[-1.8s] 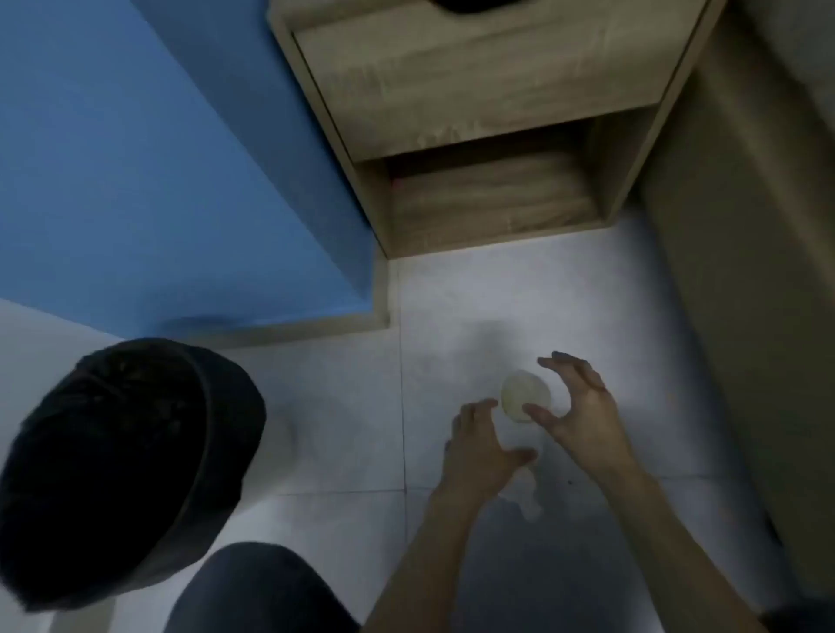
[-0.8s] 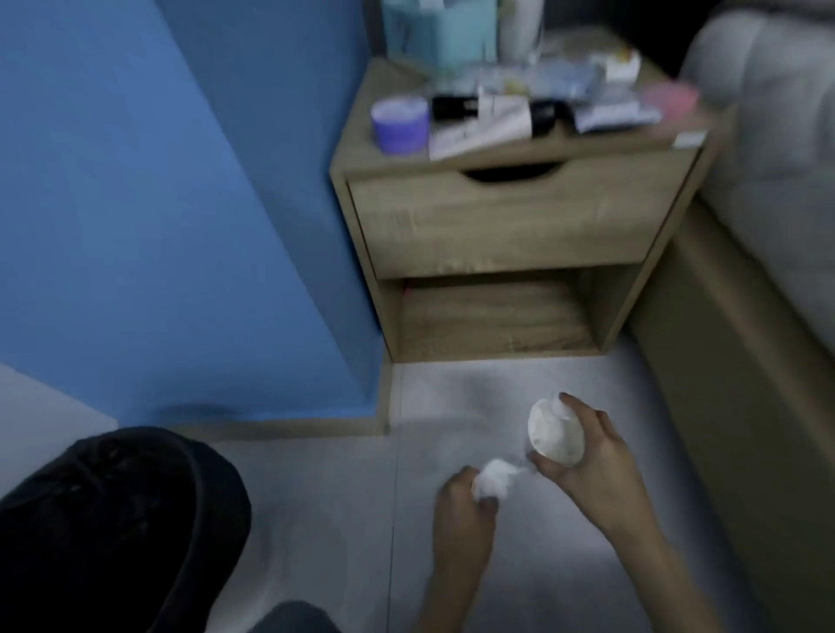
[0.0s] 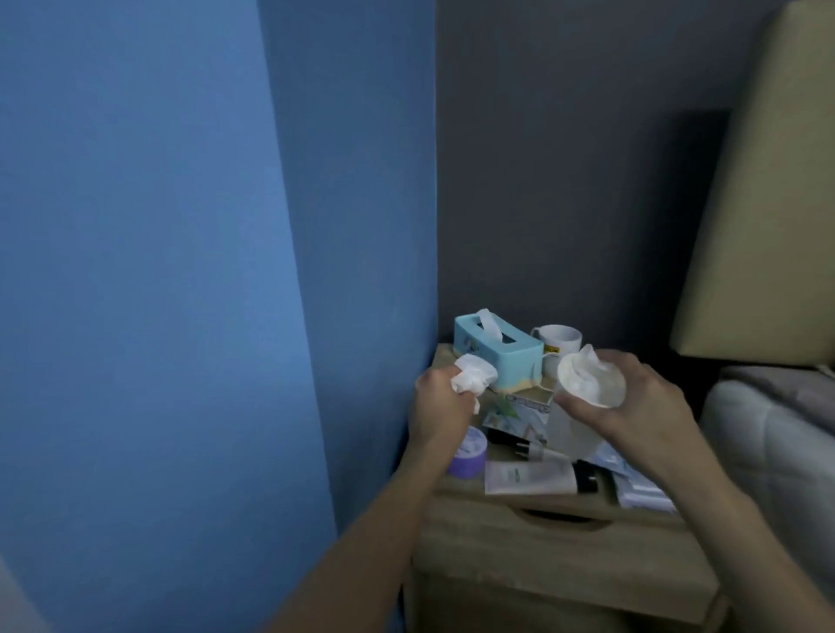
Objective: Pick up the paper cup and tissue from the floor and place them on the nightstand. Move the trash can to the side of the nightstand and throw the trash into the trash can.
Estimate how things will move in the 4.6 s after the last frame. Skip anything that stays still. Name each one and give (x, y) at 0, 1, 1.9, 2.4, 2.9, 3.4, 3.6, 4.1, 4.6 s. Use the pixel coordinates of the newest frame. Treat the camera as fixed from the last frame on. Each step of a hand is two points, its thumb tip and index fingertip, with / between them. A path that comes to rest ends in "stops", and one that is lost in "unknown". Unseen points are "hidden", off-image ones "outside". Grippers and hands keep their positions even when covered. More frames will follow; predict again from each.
white paper cup: (587, 392) (523, 368) (519, 380) stops
crumpled white tissue: (474, 376) (481, 400) (426, 412) stops
left hand: (461, 393)/(469, 380) (484, 402)/(475, 394) (570, 280)/(579, 268) outside unknown
right hand: (556, 396)/(591, 355) (507, 370)/(534, 347) (612, 273)/(602, 258) outside unknown

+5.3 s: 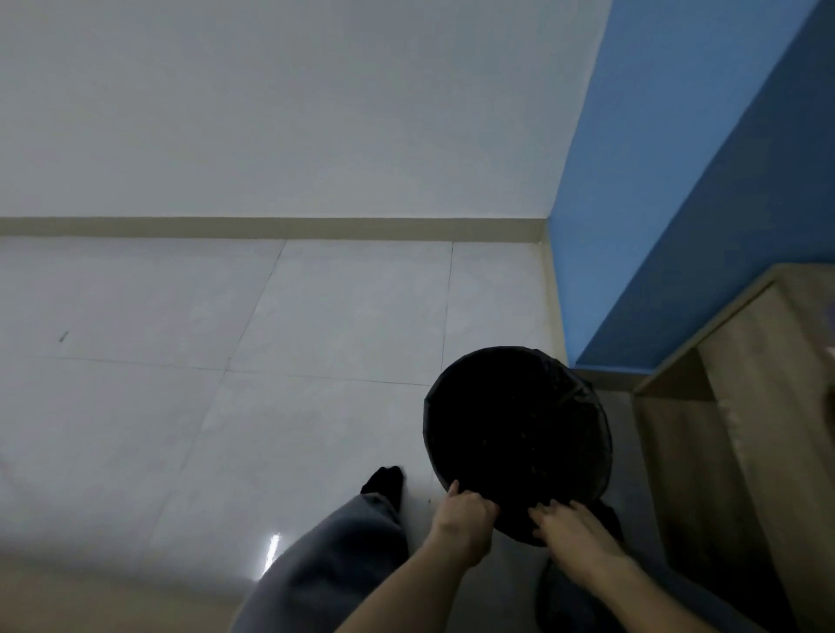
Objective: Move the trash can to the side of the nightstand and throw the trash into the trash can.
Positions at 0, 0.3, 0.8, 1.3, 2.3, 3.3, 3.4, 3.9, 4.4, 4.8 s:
white paper cup: outside outside outside outside outside outside outside (712, 278) (534, 412) (525, 470)
crumpled white tissue: outside outside outside outside outside outside outside (612, 278) (497, 409) (496, 445)
trash can with black liner: (517, 441) (519, 440) (511, 437) (532, 429) stops
left hand: (473, 513)/(487, 503) (489, 497)/(492, 485) (554, 468)/(552, 463) outside outside outside outside (612, 293)/(605, 289) (484, 416)/(483, 407) (501, 417)/(494, 398)
right hand: (539, 521)/(524, 497) (528, 507)/(522, 481) (585, 477)/(583, 432) outside outside outside outside (720, 305)/(709, 270) (531, 424)/(520, 405) (520, 423)/(518, 396)

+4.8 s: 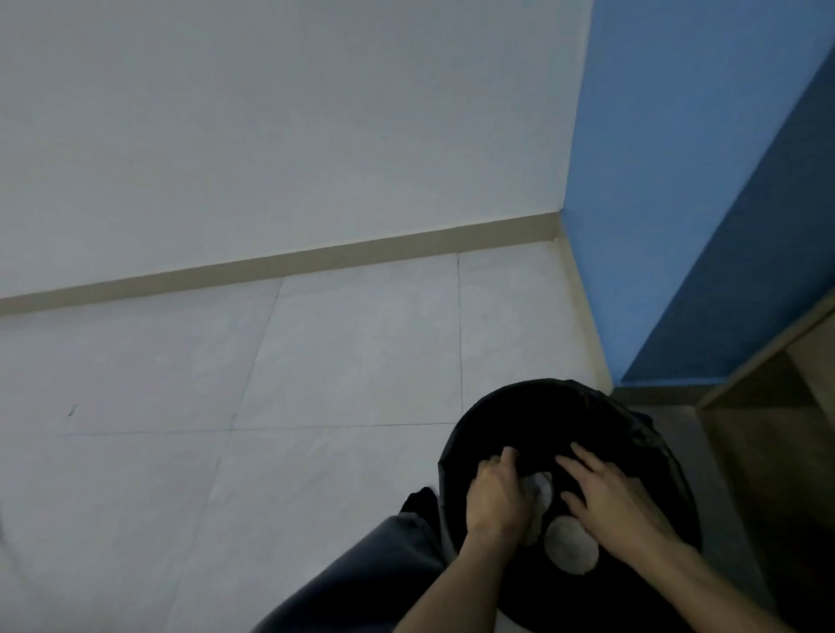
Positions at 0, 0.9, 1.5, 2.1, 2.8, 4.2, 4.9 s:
printed plastic scissors package: hidden outside outside outside (605, 433) (558, 498) (558, 498)
left hand: (537, 476)/(524, 450) outside outside outside (525, 509)/(506, 474) outside outside
right hand: (562, 482)/(555, 442) outside outside outside (606, 519)/(632, 459) outside outside

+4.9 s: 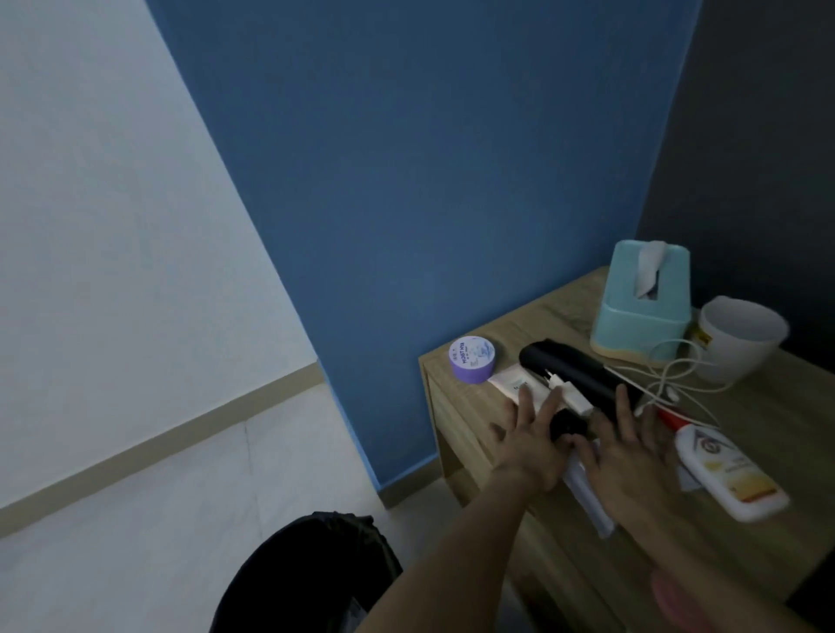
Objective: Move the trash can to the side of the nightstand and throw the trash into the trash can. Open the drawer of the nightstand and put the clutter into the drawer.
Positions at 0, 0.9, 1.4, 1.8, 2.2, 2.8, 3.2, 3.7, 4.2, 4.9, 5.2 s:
trash can with black liner: (303, 581) outside (290, 577) (269, 470) (267, 411) (265, 387) (264, 394) stops
wooden nightstand drawer: (528, 542) (528, 542) (528, 542) (528, 542) (528, 542) (528, 542) (528, 542) (528, 542) (515, 528) (487, 553) (457, 570)
left hand: (570, 432)/(559, 387) outside outside/(286, 610) (262, 529)/(260, 490) (262, 450)/(264, 447) (262, 420)/(262, 409) (293, 440)/(301, 425) (477, 470)/(462, 454) (531, 485)/(476, 448) (463, 536)/(409, 483) (410, 574)/(358, 516)
right hand: (580, 444)/(596, 425) outside outside/(299, 586) (288, 514)/(289, 475) (280, 438)/(290, 428) (279, 411)/(284, 397) (301, 432)/(299, 420) (502, 458)/(508, 434) (531, 478)/(541, 454) (537, 476)/(543, 448) (540, 480)/(545, 454)

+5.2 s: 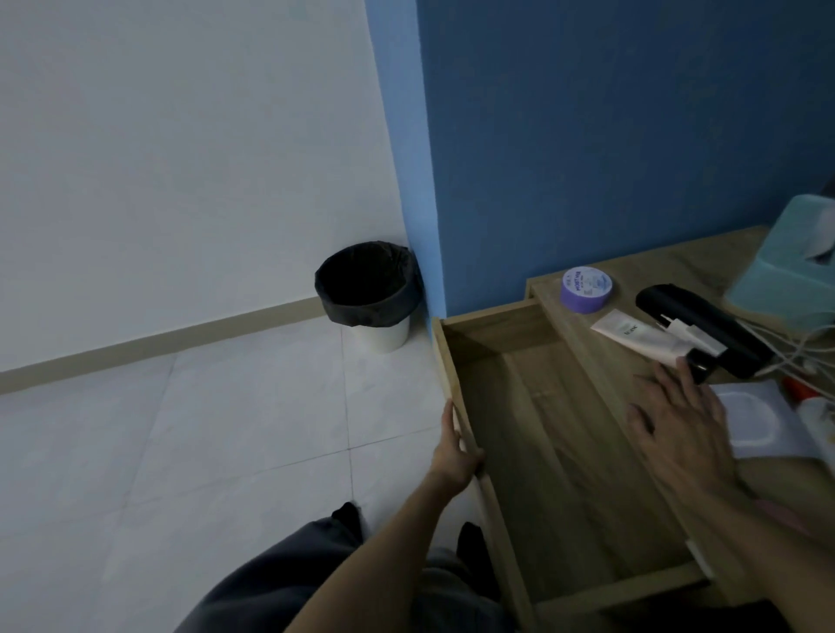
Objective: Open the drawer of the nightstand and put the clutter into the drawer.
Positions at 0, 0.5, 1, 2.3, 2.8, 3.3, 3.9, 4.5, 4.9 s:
wooden nightstand drawer: (528, 463) (521, 466) (517, 423) stops
small purple jar: (586, 288) (586, 288) (586, 288) (509, 340) (477, 375) stops
cream tube with black cap: (648, 342) (648, 342) (648, 342) (563, 323) (510, 368) (491, 374) (523, 378) stops
long black case: (705, 326) (705, 326) (705, 326) (705, 326) (705, 326) (705, 326) (705, 326) (698, 319) (681, 314)
white charger plug: (695, 337) (695, 337) (695, 337) (695, 337) (695, 337) (695, 337) (695, 337) (690, 331) (661, 337)
left hand: (490, 452)/(451, 398) (467, 456)/(435, 404) (485, 375)/(464, 339) (534, 356)/(499, 320) (491, 383)/(460, 345) (484, 364)/(458, 351) (616, 334)/(617, 295) (716, 351)/(698, 329) (676, 342)/(658, 319)
right hand: (637, 408)/(643, 391) (635, 409)/(642, 390) (651, 407)/(651, 386) (556, 342)/(572, 312) (505, 386)/(520, 357) (498, 378)/(500, 368) (668, 335)/(678, 309) (719, 357)/(744, 324) (688, 332)/(704, 303)

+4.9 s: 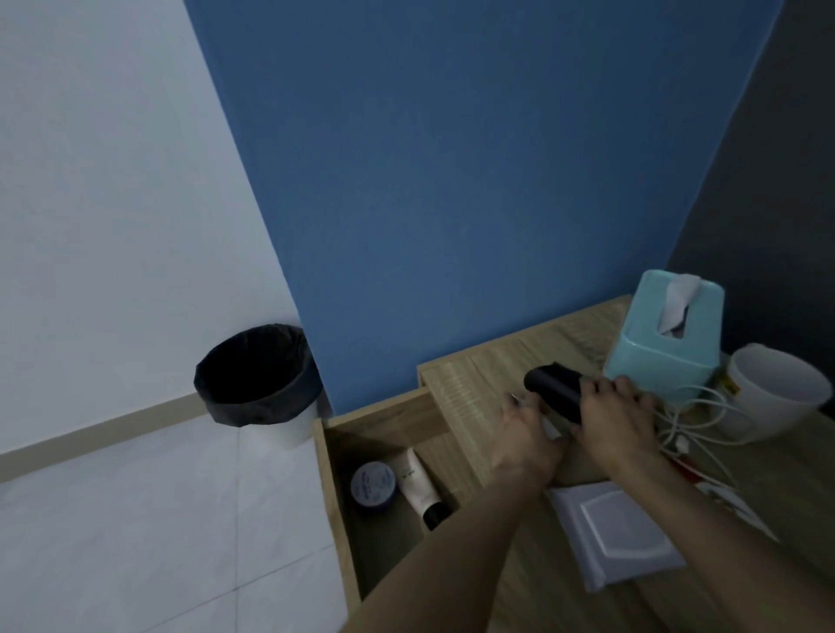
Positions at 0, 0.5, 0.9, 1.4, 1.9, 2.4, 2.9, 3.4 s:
long black case: (568, 393) (524, 397) (434, 425) (436, 510) (431, 524) (412, 533) stops
white charger plug: (547, 426) (500, 423) (410, 461) (402, 497) (394, 531) (387, 560) stops
pale wet wipes pack: (618, 531) (618, 531) (618, 531) (618, 531) (618, 531) (618, 531) (638, 517) (533, 501)
white bottle with red cap: (731, 502) (731, 502) (731, 502) (731, 502) (731, 502) (731, 502) (703, 506) (614, 494)
left hand: (561, 431)/(543, 404) (520, 432)/(502, 405) (419, 479)/(411, 445) (402, 542)/(394, 521) (409, 549)/(391, 512) (484, 480)/(460, 443) (647, 578)/(606, 484) (535, 547)/(495, 474)
right hand: (574, 415)/(584, 381) (522, 419)/(539, 382) (416, 449)/(438, 404) (431, 534)/(446, 506) (413, 556)/(441, 498) (493, 470)/(504, 431) (697, 536)/(749, 502) (598, 528)/(640, 525)

